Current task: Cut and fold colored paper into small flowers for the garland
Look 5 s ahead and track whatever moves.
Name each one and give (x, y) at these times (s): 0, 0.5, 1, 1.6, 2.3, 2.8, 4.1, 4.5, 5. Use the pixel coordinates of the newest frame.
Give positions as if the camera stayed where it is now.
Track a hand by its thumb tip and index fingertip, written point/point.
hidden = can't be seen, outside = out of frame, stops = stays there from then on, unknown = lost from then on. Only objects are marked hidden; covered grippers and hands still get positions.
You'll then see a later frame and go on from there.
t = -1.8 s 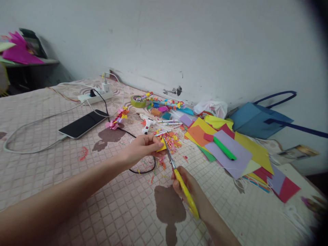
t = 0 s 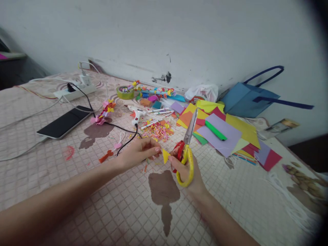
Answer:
red and yellow handled scissors: (185, 150) (181, 153) (190, 145) (192, 146) stops
small yellow paper piece: (166, 156) (163, 159) (161, 156) (164, 155) (163, 158) (163, 158) (162, 162) stops
left hand: (162, 151)/(162, 151) (165, 158)/(160, 161) (162, 150)/(158, 154) (163, 155)/(160, 156) (163, 158)/(161, 157) (164, 159)/(164, 158) (165, 159)/(161, 164) (165, 158)/(162, 163) (165, 160)/(160, 166)
right hand: (170, 157)/(175, 155) (166, 160)/(173, 158) (188, 148)/(192, 145) (165, 158)/(166, 159) (167, 159)/(166, 157) (169, 160)/(166, 159) (164, 160)/(165, 165) (165, 159)/(166, 166) (163, 161)/(164, 167)

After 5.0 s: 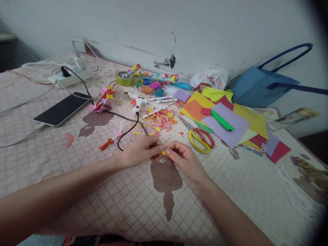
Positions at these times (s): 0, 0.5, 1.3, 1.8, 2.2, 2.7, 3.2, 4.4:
small yellow paper piece: (164, 152) (165, 151) (159, 159) (158, 163) (157, 160) (165, 147) (164, 144) (165, 148)
left hand: (167, 149)/(162, 155) (167, 150)/(162, 153) (167, 151)/(168, 155) (165, 158)/(163, 162) (162, 144)/(159, 148) (164, 141)/(162, 147) (166, 146)/(165, 151) (166, 147)/(165, 150)
right hand: (165, 150)/(167, 156) (167, 148)/(166, 154) (162, 156)/(165, 161) (163, 161)/(162, 163) (161, 158)/(163, 163) (169, 147)/(169, 152) (170, 145)/(169, 151) (172, 150)/(164, 147)

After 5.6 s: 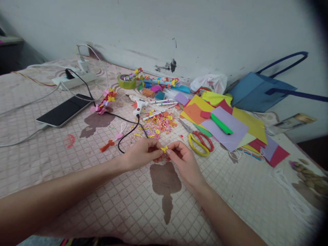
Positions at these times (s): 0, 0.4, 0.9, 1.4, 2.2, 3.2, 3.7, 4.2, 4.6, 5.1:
right hand: (167, 150)/(169, 151) (167, 150)/(169, 147) (168, 150)/(171, 145) (166, 151)/(167, 157) (164, 153)/(166, 161) (170, 149)/(168, 151) (170, 152)/(167, 155) stops

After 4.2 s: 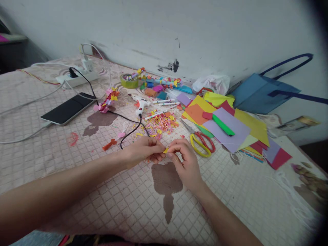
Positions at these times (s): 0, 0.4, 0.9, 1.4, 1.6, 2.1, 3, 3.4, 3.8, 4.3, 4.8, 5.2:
left hand: (169, 148)/(165, 154) (168, 151)/(164, 154) (169, 150)/(166, 157) (169, 152)/(166, 157) (168, 152)/(165, 157) (169, 152)/(166, 156) (170, 159)/(165, 159) (171, 158)/(165, 159) (170, 153)/(166, 157) (170, 155)/(166, 158) (170, 158)/(166, 160) (170, 154)/(168, 159)

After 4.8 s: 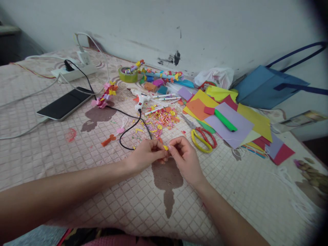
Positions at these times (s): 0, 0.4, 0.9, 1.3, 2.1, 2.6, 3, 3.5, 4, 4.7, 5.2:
small yellow paper piece: (166, 148) (166, 147) (167, 147) (166, 148) (168, 149) (173, 154) (171, 153) (168, 148) stops
left hand: (171, 154)/(167, 156) (171, 150)/(168, 155) (171, 151)/(166, 154) (171, 152)/(166, 155) (173, 153)/(167, 156) (174, 157)/(172, 161) (173, 150)/(166, 154) (169, 145)/(166, 149) (171, 146)/(169, 152) stops
right hand: (170, 146)/(170, 147) (171, 147)/(171, 148) (172, 142)/(171, 141) (170, 147)/(173, 142) (171, 147)/(170, 143) (174, 154)/(172, 153) (173, 146)/(172, 151) (173, 150)/(169, 146) (171, 149)/(171, 150) stops

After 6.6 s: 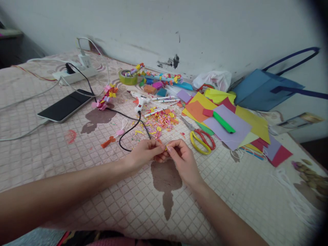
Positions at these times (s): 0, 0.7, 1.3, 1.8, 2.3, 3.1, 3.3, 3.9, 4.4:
left hand: (168, 147)/(165, 153) (170, 152)/(167, 154) (170, 153)/(167, 155) (168, 152)/(165, 155) (170, 151)/(168, 154) (170, 152)/(166, 156) (171, 153)/(168, 156) (171, 154)/(169, 158) (171, 155)/(168, 159)
right hand: (169, 147)/(169, 149) (168, 147)/(169, 149) (169, 148)/(172, 144) (168, 148)/(167, 149) (174, 143)/(170, 150) (169, 148)/(170, 155) stops

